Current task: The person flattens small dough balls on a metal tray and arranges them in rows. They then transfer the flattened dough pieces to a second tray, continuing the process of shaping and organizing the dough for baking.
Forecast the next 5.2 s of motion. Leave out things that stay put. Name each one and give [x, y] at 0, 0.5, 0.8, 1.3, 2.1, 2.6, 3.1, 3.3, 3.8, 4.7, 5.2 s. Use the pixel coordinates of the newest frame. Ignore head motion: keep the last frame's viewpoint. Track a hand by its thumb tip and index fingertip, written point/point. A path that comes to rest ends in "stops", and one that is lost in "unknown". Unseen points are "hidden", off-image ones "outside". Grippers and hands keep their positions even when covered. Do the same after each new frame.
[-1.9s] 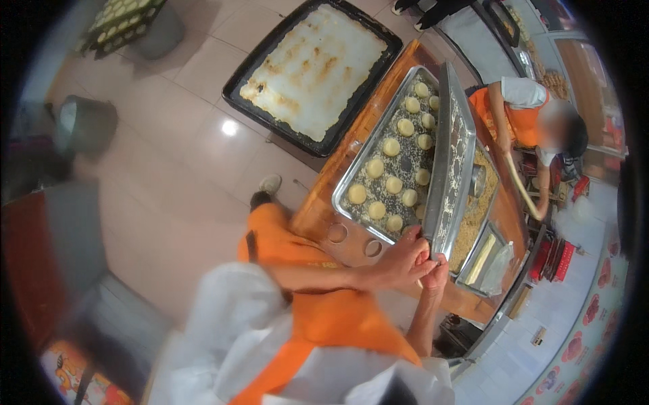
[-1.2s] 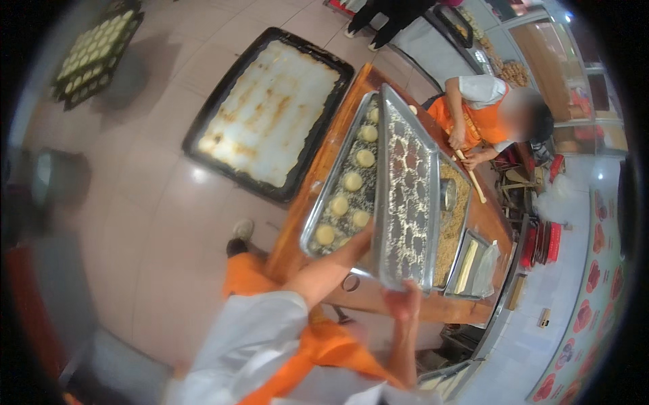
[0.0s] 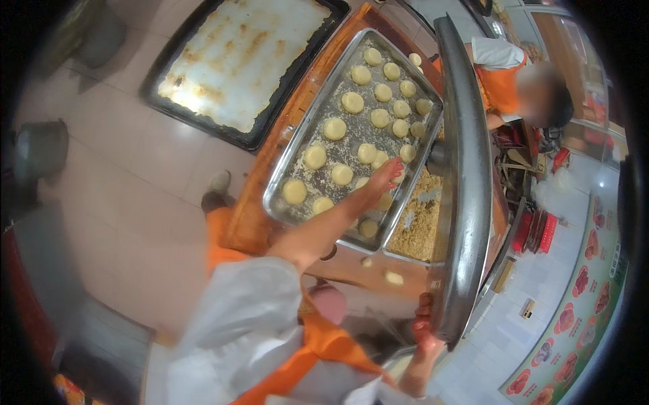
metal tray with sesame residue: [464, 182] [476, 198] [417, 247] [399, 338] [362, 349] [364, 369] hidden hidden hidden hidden hidden
metal ring mold: [327, 251] [327, 251] [327, 251] [327, 251] [327, 251] [327, 251] [327, 251] [327, 251] [327, 251] [327, 251] [291, 158]
metal ring mold: [304, 267] [304, 267] [304, 267] [304, 267] [304, 267] [304, 267] [304, 267] [304, 267] [343, 186] [384, 100] [365, 57]
small round dough ball: [367, 153] [367, 153] [367, 153] [367, 153] [367, 153] [367, 153] [367, 153] [367, 153] [333, 22] [341, 12] [341, 12]
left hand: [396, 159]/[401, 161] [423, 224]/[430, 219] [355, 253]/[357, 257] [279, 130]/[281, 140] [351, 104]/[349, 114] [267, 121]/[270, 129] [301, 66]/[300, 54] [339, 39]/[344, 25] [338, 31]/[347, 17] [343, 50]/[351, 44] [273, 140]/[286, 115]
right hand: [449, 301]/[432, 294] [425, 328]/[411, 319] [367, 367]/[366, 356] [310, 374]/[311, 371] [352, 322]/[346, 321] [363, 317]/[363, 307] [319, 187]/[317, 187] [318, 165]/[333, 162] [317, 146]/[342, 135] [369, 109]/[384, 92] [341, 93]/[351, 71]

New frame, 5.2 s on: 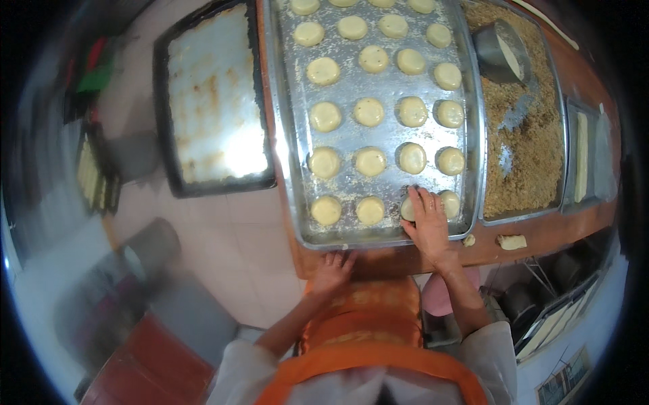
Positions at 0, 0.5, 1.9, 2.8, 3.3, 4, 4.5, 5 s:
metal ring mold: [340, 227] [328, 211] hidden [327, 114] hidden hidden [328, 120] hidden
metal ring mold: [415, 209] hidden hidden [413, 209] [413, 163] hidden hidden hidden
left hand: [349, 272]/[355, 250] [336, 236]/[325, 205] [349, 221]/[339, 193] [352, 143]/[336, 115] [361, 135]/[349, 106] [334, 150]/[317, 123] [338, 147]/[323, 113] [373, 104]/[360, 73]
right hand: [405, 221]/[411, 190] [400, 183]/[406, 158] [402, 170]/[411, 148] [399, 218]/[409, 189] [407, 181]/[417, 151] [389, 123]/[398, 97] [391, 119]/[405, 94] [395, 122]/[411, 97]

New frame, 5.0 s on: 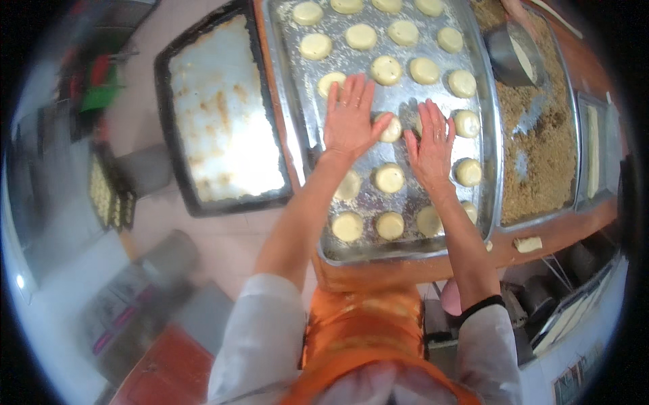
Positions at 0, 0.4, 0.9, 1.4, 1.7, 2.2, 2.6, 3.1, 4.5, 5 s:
metal ring mold: hidden hidden hidden hidden [344, 138] [336, 89] hidden hidden [334, 91] [317, 49]
metal ring mold: hidden [430, 173] [433, 128] hidden hidden hidden hidden [431, 129] hidden hidden
left hand: [387, 117]/[372, 85] [389, 123]/[380, 86] [391, 124]/[380, 86] [383, 121]/[368, 85] [358, 147]/[342, 115] [351, 104]/[335, 71] [375, 78]/[357, 43] [379, 78]/[366, 44] [344, 97]/[321, 63] [348, 55]/[324, 23]
right hand: [410, 134]/[425, 108] [421, 184]/[434, 154] [422, 139]/[438, 109] [399, 86]/[410, 59] [398, 89]/[408, 60] [400, 87]/[409, 60] [400, 88]/[413, 60] [422, 142]/[430, 108] [395, 45]/[410, 22] [395, 45]/[410, 21]

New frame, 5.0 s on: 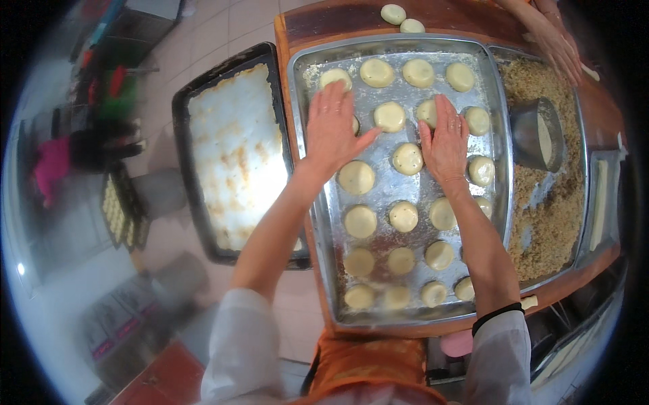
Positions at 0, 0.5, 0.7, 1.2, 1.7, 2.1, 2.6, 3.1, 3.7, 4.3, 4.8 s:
metal ring mold: [344, 125] hidden hidden hidden [346, 127] [337, 84] hidden hidden hidden [337, 85] [379, 77]
metal ring mold: hidden [448, 168] [450, 167] [432, 116] hidden hidden hidden [433, 115] [419, 76] hidden hidden
left hand: [375, 133]/[352, 94] [388, 131]/[367, 87] [386, 130]/[367, 87] [383, 130]/[366, 88] [363, 139]/[343, 102] [351, 111]/[330, 81] [366, 97]/[347, 61] [369, 99]/[350, 61] unknown
right hand: [422, 123]/[440, 96] [442, 183]/[444, 147] [442, 179]/[451, 141] [421, 120]/[428, 89] [399, 77]/[411, 48] [400, 76]/[415, 49] [400, 76]/[416, 48] [427, 130]/[431, 95] [406, 74]/[414, 49] [388, 36]/[395, 12] [390, 36]/[397, 14]

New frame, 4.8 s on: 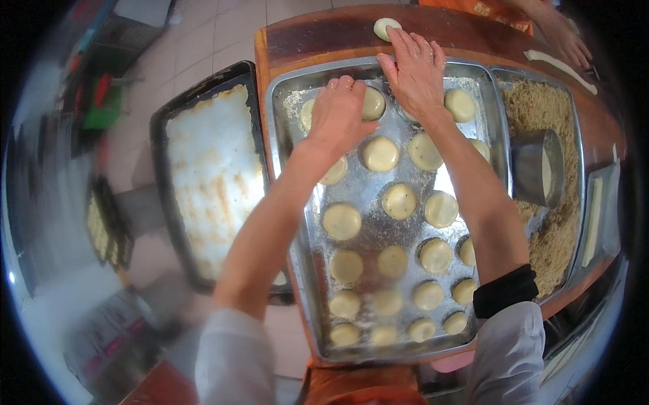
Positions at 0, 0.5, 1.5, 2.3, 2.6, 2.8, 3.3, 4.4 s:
metal ring mold: [368, 104] hidden hidden [378, 154] [383, 158] hidden hidden [374, 155]
left hand: [374, 127]/[363, 84] [397, 133]/[381, 84] [396, 131]/[380, 82] [387, 170]/[383, 122] [411, 152]/[399, 112] [424, 126]/[412, 89] [428, 128]/[414, 86] [387, 167]/[373, 131]
right hand: [382, 57]/[391, 31] [397, 83]/[401, 53] [443, 66]/[454, 40] [426, 54]/[439, 32] unknown

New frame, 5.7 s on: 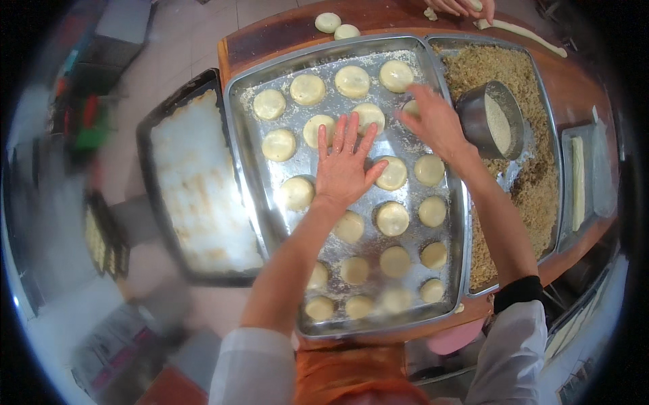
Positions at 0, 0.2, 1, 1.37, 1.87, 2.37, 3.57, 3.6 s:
metal ring mold: hidden hidden hidden [345, 178] [351, 225] hidden hidden hidden
left hand: [385, 163]/[376, 124] [389, 160]/[380, 122] [389, 155]/[379, 118] [363, 177]/[347, 145] [368, 239]/[357, 201] [399, 194]/[390, 160] [393, 190]/[383, 157] [391, 189]/[380, 157]
right hand: [407, 110]/[412, 85] [420, 133]/[415, 103] [411, 131]/[423, 102] [400, 128]/[411, 99] [402, 122]/[415, 96] [410, 123]/[421, 95] [410, 171]/[424, 141] [409, 171]/[422, 141]

